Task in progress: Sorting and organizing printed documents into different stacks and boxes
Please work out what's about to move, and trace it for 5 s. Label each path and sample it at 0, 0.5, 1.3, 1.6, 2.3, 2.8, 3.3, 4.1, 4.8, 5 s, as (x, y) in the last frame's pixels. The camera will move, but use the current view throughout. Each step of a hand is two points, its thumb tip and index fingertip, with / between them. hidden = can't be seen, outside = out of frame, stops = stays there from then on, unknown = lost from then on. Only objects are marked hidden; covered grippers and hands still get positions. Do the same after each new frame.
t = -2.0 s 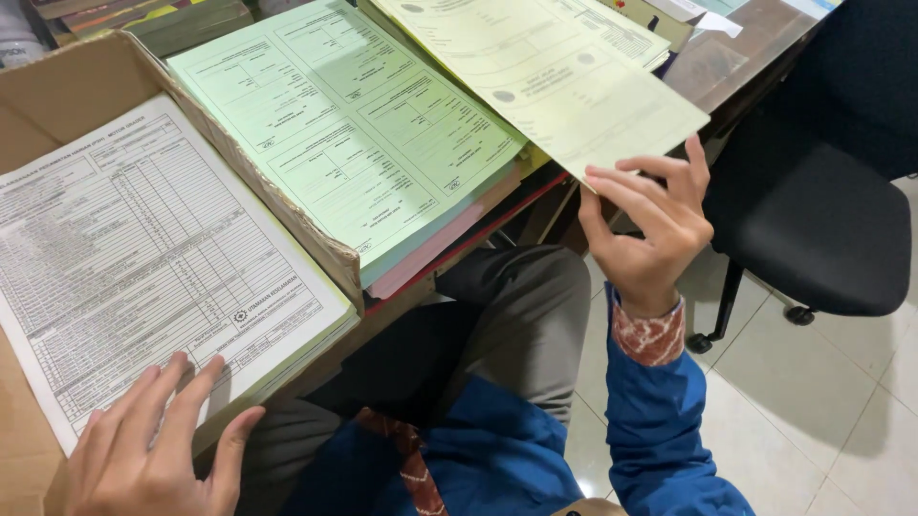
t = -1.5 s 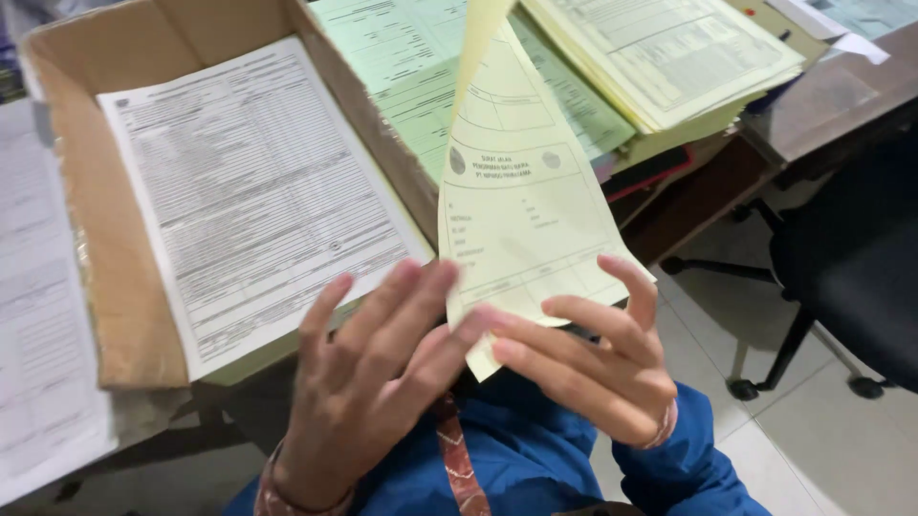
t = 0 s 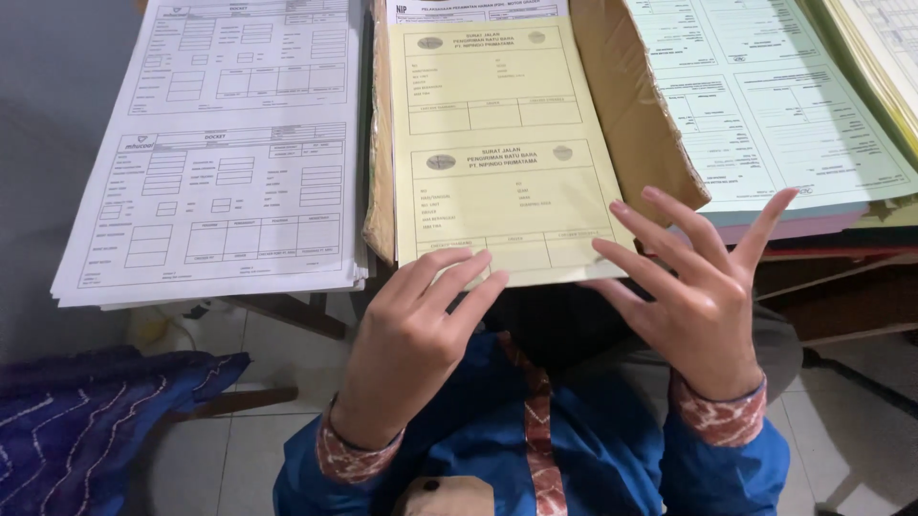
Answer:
yellow Surat Jalan form: (495, 146) (493, 118) stops
green four-panel form: (760, 79) (760, 79) (772, 93) (763, 86) (739, 211) (605, 193) (656, 205) (623, 266) (506, 199) (502, 185)
left hand: (482, 282)/(498, 275) (453, 257)/(478, 248) (478, 270)/(473, 255) (505, 265)/(502, 246) (584, 276)/(537, 212) (570, 317)/(556, 313) (492, 259)/(493, 230) (466, 239)/(455, 258) (485, 378)/(538, 312) (485, 319)/(478, 288)
right hand: (575, 270)/(588, 246) (715, 239)/(695, 185) (723, 201)/(733, 196) (723, 199)/(732, 197) (796, 367)/(814, 336) (732, 235)/(732, 236) (807, 351)/(836, 329) (652, 447)/(582, 407) (566, 349)/(587, 272) (569, 338)/(594, 273)

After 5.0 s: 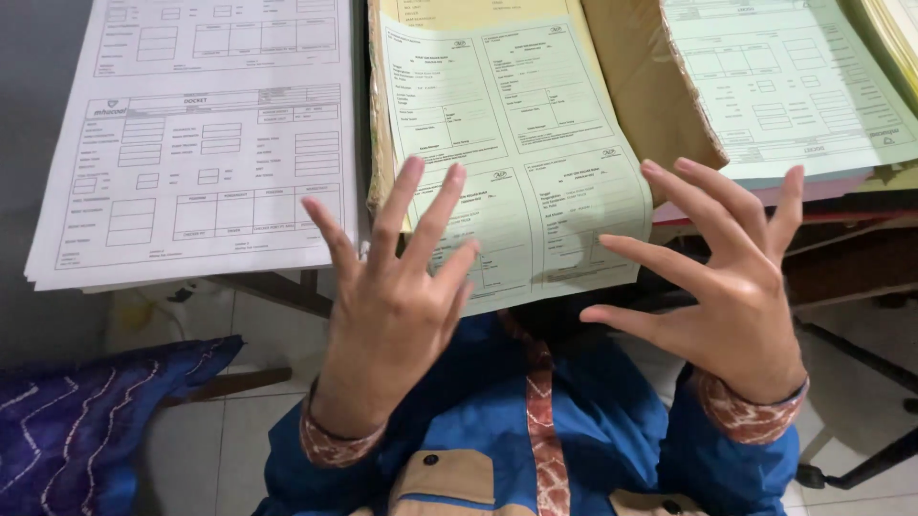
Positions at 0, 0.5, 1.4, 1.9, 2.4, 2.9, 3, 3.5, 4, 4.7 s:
green four-panel form: (509, 155) (501, 119) (497, 98) (497, 98) (497, 98) (497, 98) (497, 98) (497, 98) (497, 98) hidden
white docket form: (209, 92) (209, 92) (209, 92) (209, 92) (209, 92) (209, 92) (209, 92) (232, 162) (257, 155) (437, 123)
left hand: (490, 296)/(483, 264) (497, 242)/(550, 207) (431, 248)/(410, 123) (436, 238)/(398, 121) (419, 236)/(414, 127) (357, 178)/(414, 126) (421, 238)/(424, 123) (249, 311)/(237, 256) (315, 281)/(312, 286) (467, 258)/(486, 244)
right hand: (578, 313)/(604, 246) (620, 279)/(684, 220) (612, 217)/(669, 208) (604, 219)/(673, 202) (594, 217)/(677, 201) (571, 232)/(679, 203) (570, 239)/(681, 201) (709, 242)/(704, 281) (670, 250)/(683, 266) (597, 251)/(576, 250)

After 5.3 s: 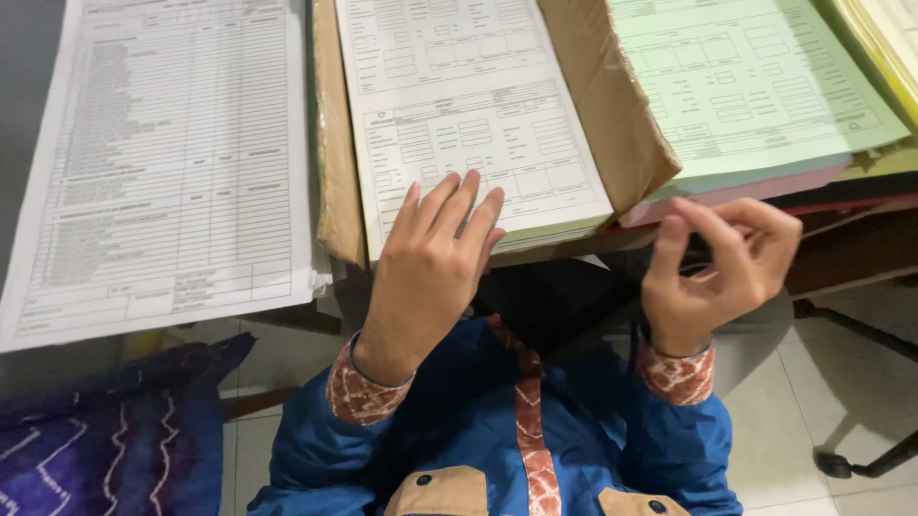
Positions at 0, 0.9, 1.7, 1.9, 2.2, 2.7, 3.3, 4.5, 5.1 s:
white docket form: (466, 100) (418, 79) (418, 79) (418, 79) (418, 79) (418, 79) hidden hidden hidden
yellow grid table form: (892, 36) outside (606, 120) (592, 138) (588, 183) (472, 149) (459, 99) (407, 48) (407, 48)
green docket form: (739, 69) (739, 69) (739, 69) (739, 69) (739, 69) (739, 69) (739, 69) (833, 115) (710, 144)
left hand: (503, 229)/(500, 192) (568, 249)/(564, 220) (473, 199)/(509, 210) (424, 217)/(468, 210) (443, 267)/(450, 260) (402, 240)/(404, 243) (441, 243)/(418, 236) (718, 233)/(767, 216) (625, 280)/(625, 283)
right hand: (686, 203)/(683, 193) outside (697, 230)/(680, 240) (703, 277)/(706, 257) (678, 180)/(696, 157) (577, 298)/(587, 262) (575, 196)/(589, 185) (785, 254)/(764, 260) (697, 294)/(684, 275)

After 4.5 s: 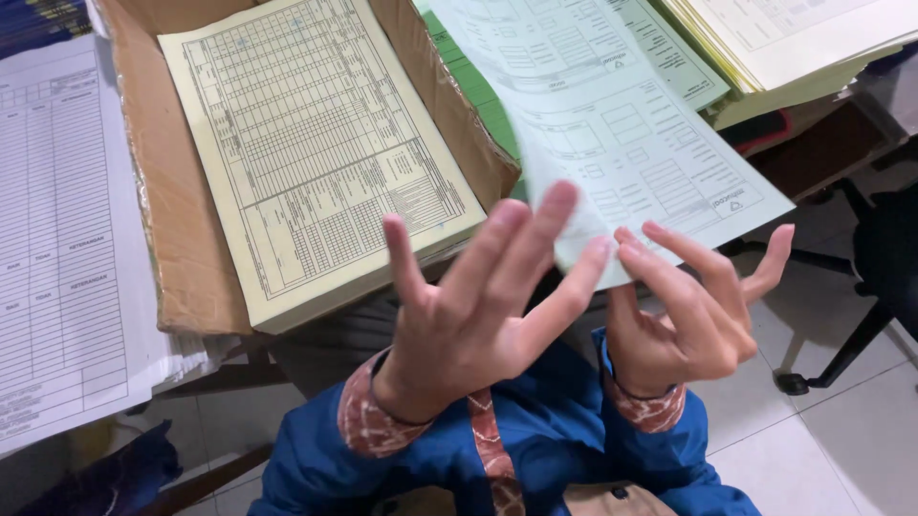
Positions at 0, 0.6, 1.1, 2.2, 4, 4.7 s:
green docket form: (602, 107) (452, 182) (439, 171) (138, 292) (123, 204) hidden
white checklist form: (57, 244) (57, 244) (57, 244) (57, 244) (255, 183) (362, 128)
left hand: (570, 235)/(593, 217) (475, 316)/(465, 326) (368, 316)/(345, 339) (207, 391)/(235, 359) (180, 396)/(168, 396) (397, 257)/(392, 237)
right hand: (642, 241)/(620, 253) (547, 316)/(536, 295) (633, 184)/(607, 203) (307, 421)/(312, 410) (402, 266)/(415, 244) (457, 225)/(461, 206)

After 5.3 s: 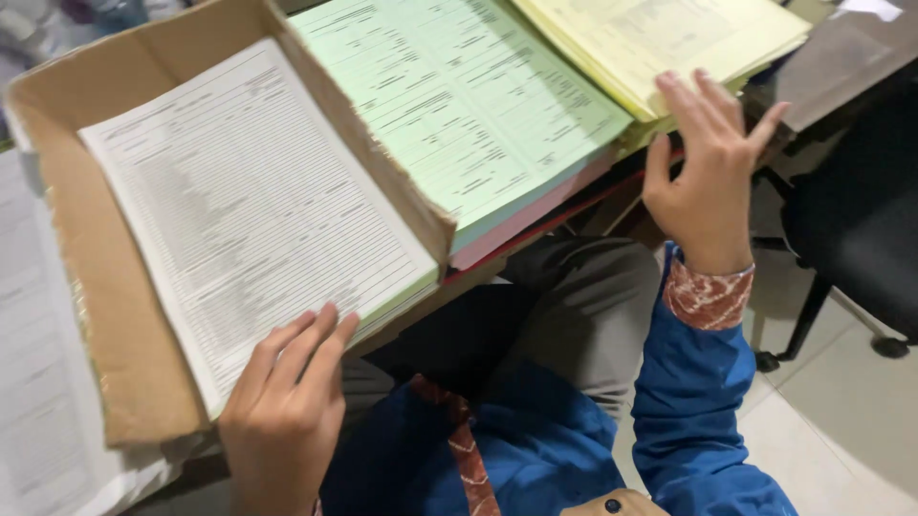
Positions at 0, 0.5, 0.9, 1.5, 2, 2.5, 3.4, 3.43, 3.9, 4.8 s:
yellow form with emblem: (667, 32) outside (694, 73) (393, 272) (153, 396) (125, 294) (197, 230) stops
green four-panel form: (459, 93) (459, 93) (459, 93) (459, 93) (459, 93) (459, 93) (466, 94) (470, 90) (482, 95) (467, 181)
left hand: (320, 330)/(351, 313) (358, 310)/(366, 294) (539, 281)/(534, 243) (347, 387)/(371, 391) (115, 515)/(165, 466) (303, 387)/(271, 347) (345, 344)/(328, 313) (352, 343)/(335, 313) (504, 283)/(492, 242) (403, 320)/(394, 312)
right hand: (655, 131)/(649, 82) (719, 99)/(704, 105) (689, 235)/(694, 247) (595, 345)/(585, 303) (392, 387)/(379, 351) (360, 321)/(331, 309) (506, 189)/(487, 195) (515, 183)/(498, 190) (543, 194)/(534, 193) (610, 256)/(613, 248)

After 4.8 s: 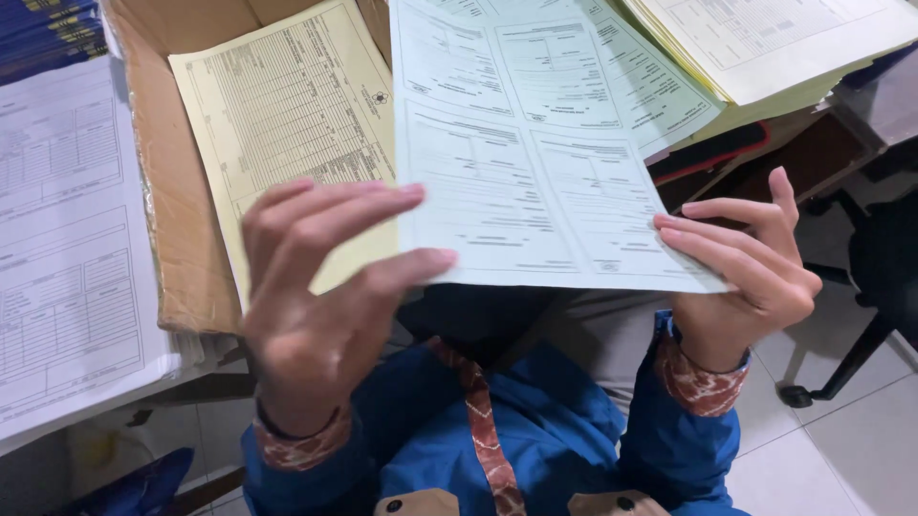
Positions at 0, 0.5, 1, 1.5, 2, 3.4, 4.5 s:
green four-panel form: (528, 143) (478, 207) (448, 181) (442, 248) (329, 221) (296, 155) (296, 155)
white two-section form: (69, 244) (69, 244) (69, 244) (69, 244) (69, 244) (69, 244) (92, 253)
left hand: (446, 261)/(439, 251) (427, 357)/(353, 329) (373, 308)/(336, 332) (234, 274)/(208, 297) (195, 329)/(188, 338) (224, 356)/(82, 303) outside
right hand: (661, 241)/(665, 234) (568, 248)/(563, 256) (555, 302)/(555, 306) (435, 466)/(424, 454) (289, 410)/(241, 331) (357, 278)/(401, 164) (362, 275)/(379, 171)

